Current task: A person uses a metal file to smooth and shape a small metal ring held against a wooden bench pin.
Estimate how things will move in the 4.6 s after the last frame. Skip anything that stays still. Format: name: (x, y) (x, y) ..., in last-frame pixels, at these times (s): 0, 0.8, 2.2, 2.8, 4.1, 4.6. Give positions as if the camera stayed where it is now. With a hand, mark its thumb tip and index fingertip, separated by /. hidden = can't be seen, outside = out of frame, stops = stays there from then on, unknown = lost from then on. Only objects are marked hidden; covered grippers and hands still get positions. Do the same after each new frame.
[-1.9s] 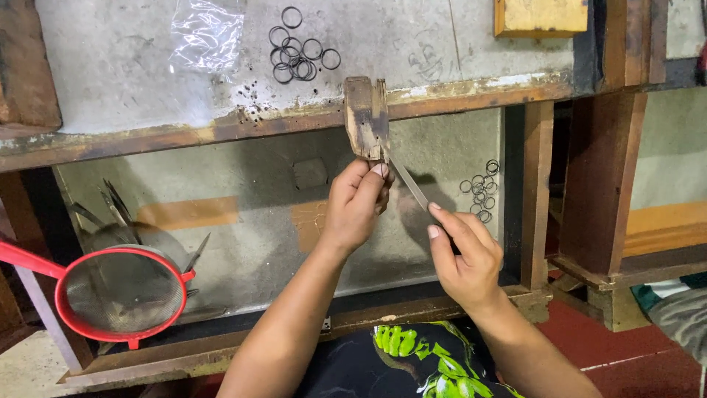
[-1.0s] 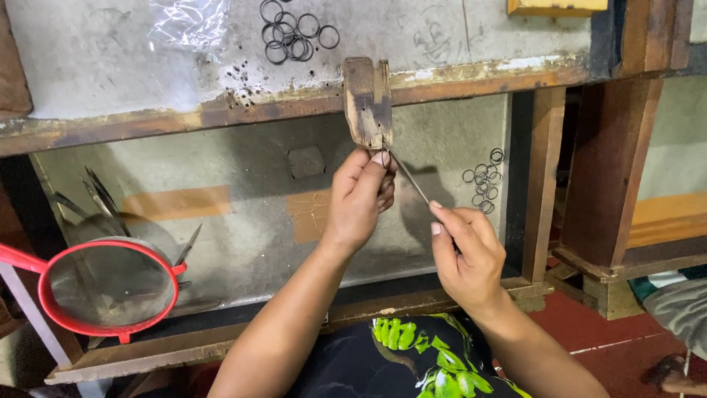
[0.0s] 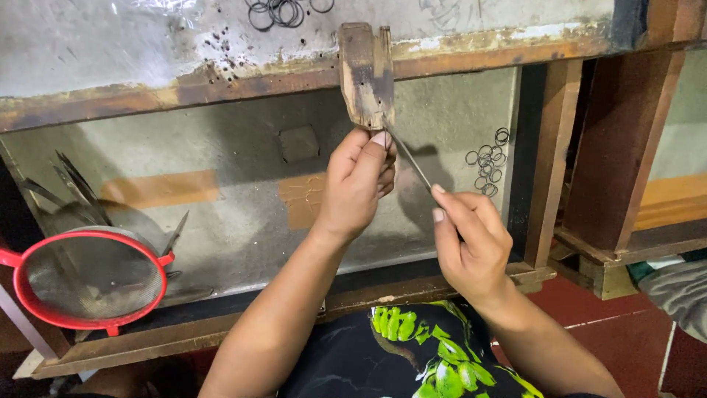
metal hand file: (415, 167) (395, 137) (382, 99) (389, 112) (393, 129) (389, 128)
right hand: (441, 209)/(434, 191) (430, 194)/(420, 173) (420, 157)/(407, 128) (425, 170)/(413, 143) (427, 188)/(419, 166) (424, 183)/(414, 160)

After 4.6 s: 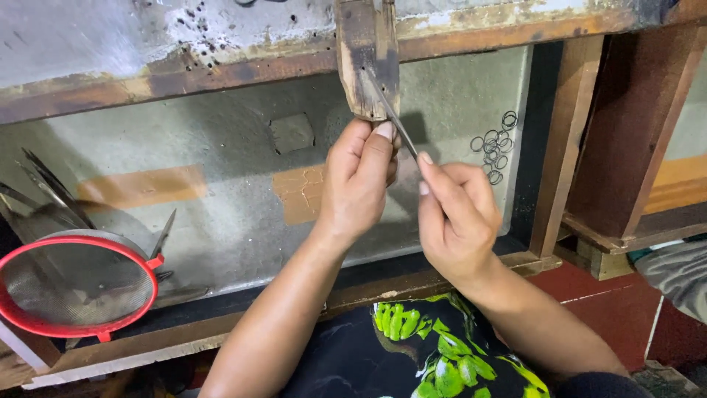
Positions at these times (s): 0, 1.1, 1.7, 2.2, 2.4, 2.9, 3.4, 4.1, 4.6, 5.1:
metal hand file: (394, 121) (395, 120) (421, 125) (418, 163) (393, 115) (414, 151) stops
right hand: (433, 180)/(423, 156) (433, 183)/(422, 159) (445, 192)/(442, 156) (441, 207)/(432, 183) (425, 177)/(414, 150) (439, 201)/(431, 178) stops

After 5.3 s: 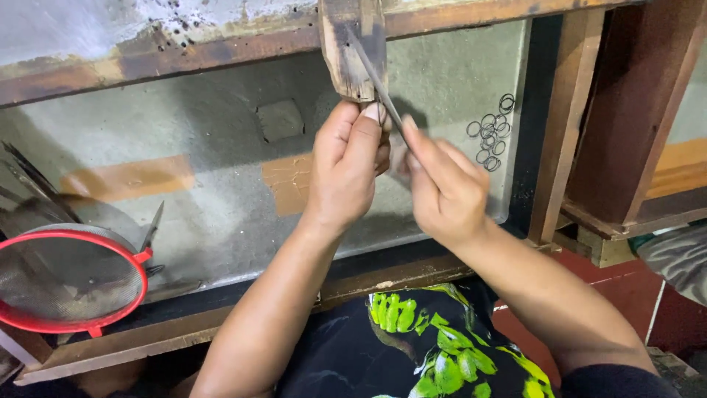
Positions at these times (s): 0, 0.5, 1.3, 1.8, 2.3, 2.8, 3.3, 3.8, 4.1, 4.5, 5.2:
metal hand file: (380, 88) (384, 96) (415, 148) (370, 81) (419, 139) (410, 132) (399, 118) (397, 115) (361, 58) (380, 88) (504, 150)
small dark metal ring: (379, 111) (378, 111) (377, 111) (379, 114) (376, 111) (377, 111) (377, 110) (379, 111) (378, 109) (379, 111) (440, 203)
left hand: (376, 107)/(390, 131) (376, 109)/(385, 131) (379, 108)/(384, 130) (377, 110)/(383, 132) (379, 108)/(384, 130) (380, 108)/(382, 131) (379, 109)/(382, 128) (379, 111)/(381, 131) (379, 108)/(382, 130) (377, 110)/(383, 132) (435, 202)/(444, 215)
right hand: (415, 152)/(403, 123) (420, 159)/(408, 131) (445, 193)/(435, 171) (419, 145)/(401, 115) (448, 185)/(433, 150) (438, 176)/(426, 148) (431, 174)/(420, 142) (426, 172)/(417, 138) (403, 123)/(389, 85) (417, 153)/(405, 118) (480, 218)/(469, 184)

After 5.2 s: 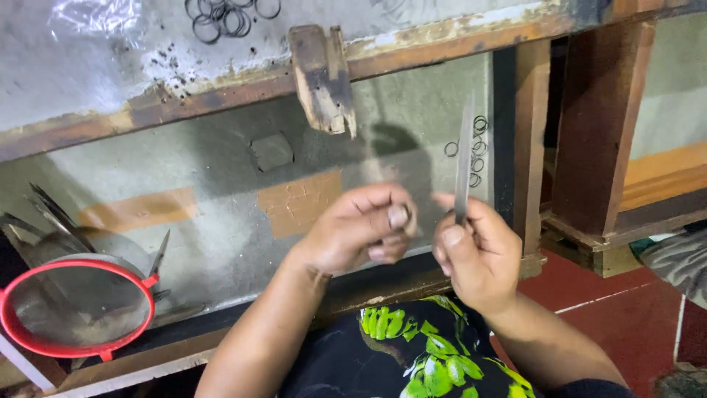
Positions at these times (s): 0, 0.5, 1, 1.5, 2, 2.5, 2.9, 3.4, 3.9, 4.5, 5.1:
metal hand file: (463, 166) (498, 212) (475, 204) (457, 217) (483, 190) (456, 174) (386, 102) (365, 77) (360, 74) (367, 134) (374, 154)
small dark metal ring: (407, 216) (431, 265) (427, 274) (418, 258) (427, 257) (418, 223) (382, 169) (353, 146) (350, 142) stops
left hand: (402, 214)/(411, 226) (424, 264)/(445, 261) (417, 269)/(435, 257) (404, 259)/(411, 242) (416, 274)/(414, 258) (410, 229)/(407, 222) (369, 178)/(372, 170) (352, 155)/(330, 145) (345, 148)/(333, 135) (351, 146)/(336, 129) (351, 145)/(337, 128)
right hand: (447, 228)/(436, 197) (435, 274)/(455, 246) (440, 275)/(441, 263) (420, 277)/(427, 258) (440, 252)/(438, 235) (430, 234)/(430, 215) (393, 169)/(380, 170) (369, 146)/(359, 147) (346, 135)/(345, 132) (393, 192)/(385, 151) (394, 202)/(387, 169)

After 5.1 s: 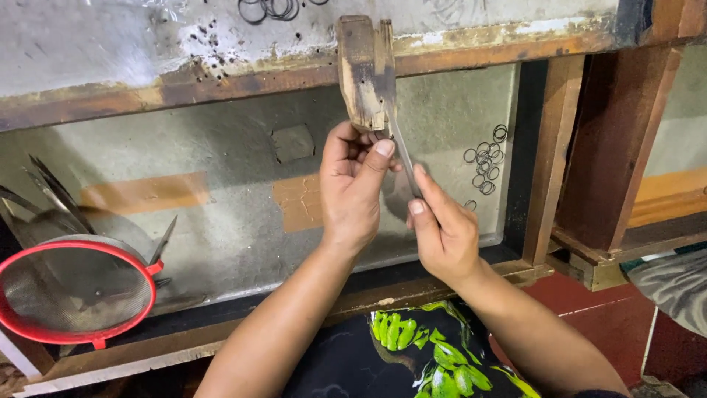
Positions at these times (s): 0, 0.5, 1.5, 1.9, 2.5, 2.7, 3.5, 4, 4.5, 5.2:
metal hand file: (404, 155) (404, 150) (395, 132) (380, 102) (399, 146) (378, 102) (380, 105) (378, 93) (378, 103) (432, 176)
right hand: (420, 204)/(418, 170) (418, 201)/(417, 170) (416, 184)/(411, 152) (403, 161)/(397, 126) (415, 197)/(408, 169) (399, 161)/(390, 126) (403, 172)/(395, 140) (399, 154)/(391, 119) (401, 165)/(391, 131) (447, 220)/(447, 189)

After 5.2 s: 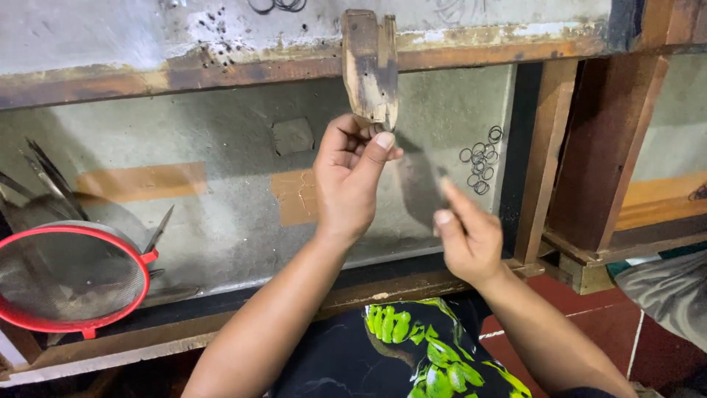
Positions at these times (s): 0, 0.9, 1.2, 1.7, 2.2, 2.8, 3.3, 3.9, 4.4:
metal hand file: (429, 171) (484, 147) (477, 147) (477, 136) (460, 124) (475, 112) (445, 82) (404, 102) (383, 90)
small dark metal ring: (382, 129) (442, 195) (438, 191) (433, 189) (434, 174) (424, 167) (410, 156) (391, 133) (385, 129)
left hand: (383, 135)/(374, 124) (429, 199)/(445, 178) (428, 203)/(434, 172) (432, 202)/(424, 167) (426, 181)/(428, 163) (405, 163)/(419, 160) (394, 154)/(408, 158) (378, 133)/(386, 149) (382, 128)/(381, 151)
right hand: (442, 214)/(443, 184) (440, 200)/(439, 195) (445, 199)/(440, 196) (448, 195)/(439, 191) (441, 181)/(436, 182) (434, 164)/(435, 162) (426, 147)/(417, 156) (429, 157)/(417, 148) (412, 140)/(398, 139)

